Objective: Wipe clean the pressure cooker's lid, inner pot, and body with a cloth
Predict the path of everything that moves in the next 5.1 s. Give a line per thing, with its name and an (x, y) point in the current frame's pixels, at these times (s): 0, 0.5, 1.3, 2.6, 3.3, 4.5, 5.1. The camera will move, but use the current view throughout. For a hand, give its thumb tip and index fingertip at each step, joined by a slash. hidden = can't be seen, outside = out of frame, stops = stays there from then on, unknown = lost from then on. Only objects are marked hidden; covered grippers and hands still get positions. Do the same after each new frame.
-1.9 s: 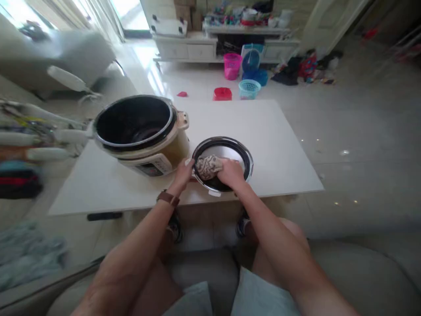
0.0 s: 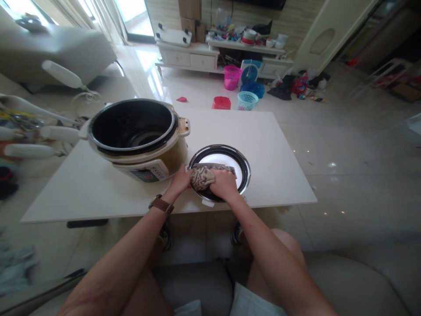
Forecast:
patterned beige and brown cloth: (206, 176) (206, 177) (205, 177) (216, 165) stops
right hand: (211, 180)/(209, 179) (212, 180)/(209, 178) (212, 181)/(209, 179) (222, 175)/(215, 164) stops

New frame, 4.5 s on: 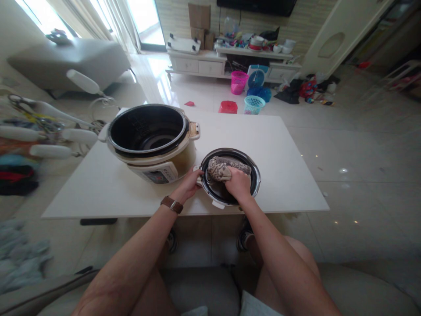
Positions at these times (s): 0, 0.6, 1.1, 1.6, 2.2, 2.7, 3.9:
patterned beige and brown cloth: (224, 169) (224, 169) (225, 169) (220, 182) (235, 165) (229, 169) (221, 173)
left hand: (206, 173)/(204, 168) (207, 174)/(204, 169) (206, 173)/(203, 169) (206, 169)/(203, 169) (202, 173)/(199, 171) (211, 166)/(219, 167) (219, 172)/(220, 168)
right hand: (228, 177)/(223, 171) (227, 177)/(223, 170) (229, 178)/(223, 171) (229, 187)/(224, 187) (239, 166)/(236, 159) (233, 169)/(228, 162) (233, 169)/(227, 174)

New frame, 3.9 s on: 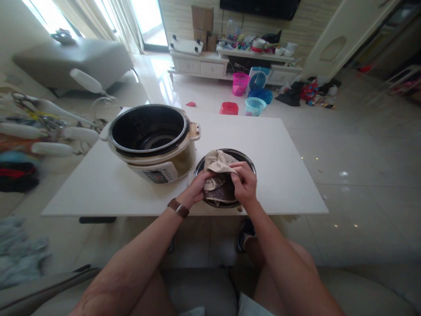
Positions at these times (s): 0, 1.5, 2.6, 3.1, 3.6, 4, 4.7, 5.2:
patterned beige and brown cloth: (220, 174) (229, 171) (223, 170) (230, 177) stops
left hand: (219, 172)/(219, 169) (228, 188)/(235, 169) (210, 182)/(227, 171) (223, 194)/(240, 180) stops
right hand: (233, 170)/(226, 175) (254, 167)/(249, 170) stops

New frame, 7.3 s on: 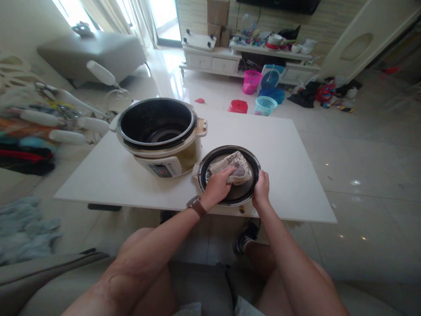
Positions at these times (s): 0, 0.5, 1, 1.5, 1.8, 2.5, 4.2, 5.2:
patterned beige and brown cloth: (233, 168) (233, 172) (230, 168) (237, 181) (226, 173) (240, 185) (240, 173) (290, 167)
left hand: (227, 181)/(237, 168) (224, 184)/(241, 175) (222, 183)/(234, 166) (221, 188)/(239, 188) (213, 178)/(228, 174) (232, 196)/(245, 186) unknown
right hand: (262, 169)/(256, 172) (262, 169)/(256, 171) (262, 169)/(256, 171) (262, 169)/(256, 172) (262, 169)/(257, 171) (262, 168)/(256, 172) (246, 177)/(243, 171) (294, 165)/(289, 166)

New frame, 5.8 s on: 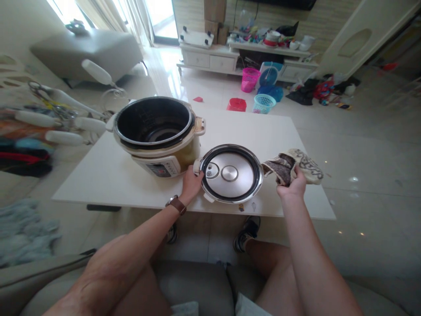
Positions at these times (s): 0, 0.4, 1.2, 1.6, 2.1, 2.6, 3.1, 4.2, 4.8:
patterned beige and brown cloth: (293, 168) (291, 168) (290, 167) (289, 167) (289, 166) (288, 166) (289, 167) (280, 183) (239, 209)
round pressure cooker lid: (230, 174) (233, 175) (233, 175) (233, 175) (233, 175) (233, 175) (233, 175) (233, 173) (239, 170)
left hand: (201, 171)/(200, 169) (204, 169)/(202, 166) (204, 168)/(203, 166) (203, 168)/(202, 166) (204, 168)/(202, 165) (204, 168)/(202, 165) (205, 169)/(203, 165) (205, 173)/(200, 167) (211, 169)/(210, 163)
right hand: (295, 164)/(292, 164) (294, 164)/(290, 164) (291, 164)/(289, 163) (290, 164)/(288, 163) (290, 164)/(288, 163) (291, 164)/(289, 162) (290, 164)/(289, 162) (292, 179)/(306, 179) (260, 178)/(261, 178)

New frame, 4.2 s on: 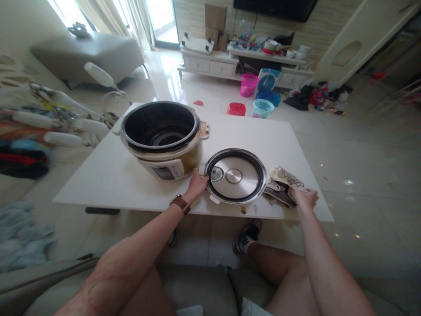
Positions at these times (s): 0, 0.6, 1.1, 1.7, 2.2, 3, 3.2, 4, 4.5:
patterned beige and brown cloth: (283, 186) (247, 211) (247, 211) (247, 211) (247, 211) (247, 211) (247, 211) (247, 211) (284, 189)
round pressure cooker lid: (235, 176) (241, 173) (255, 156) (248, 135) stops
black inner pot: (160, 126) (160, 126) (160, 126) (160, 126) (160, 129) (150, 112) (163, 90) (235, 190) (228, 181)
left hand: (207, 176)/(203, 170) (214, 172)/(213, 166) (204, 174)/(204, 167) (197, 169)/(201, 165) (192, 170)/(197, 166) (192, 171)/(197, 167) unknown
right hand: (292, 182)/(305, 182) (261, 181)/(262, 181) (265, 166)/(267, 163) (237, 140)/(238, 141) (188, 131)/(194, 125) (189, 96)/(189, 89) (212, 70)/(217, 63) (270, 170)/(276, 171) (279, 169)/(282, 170)

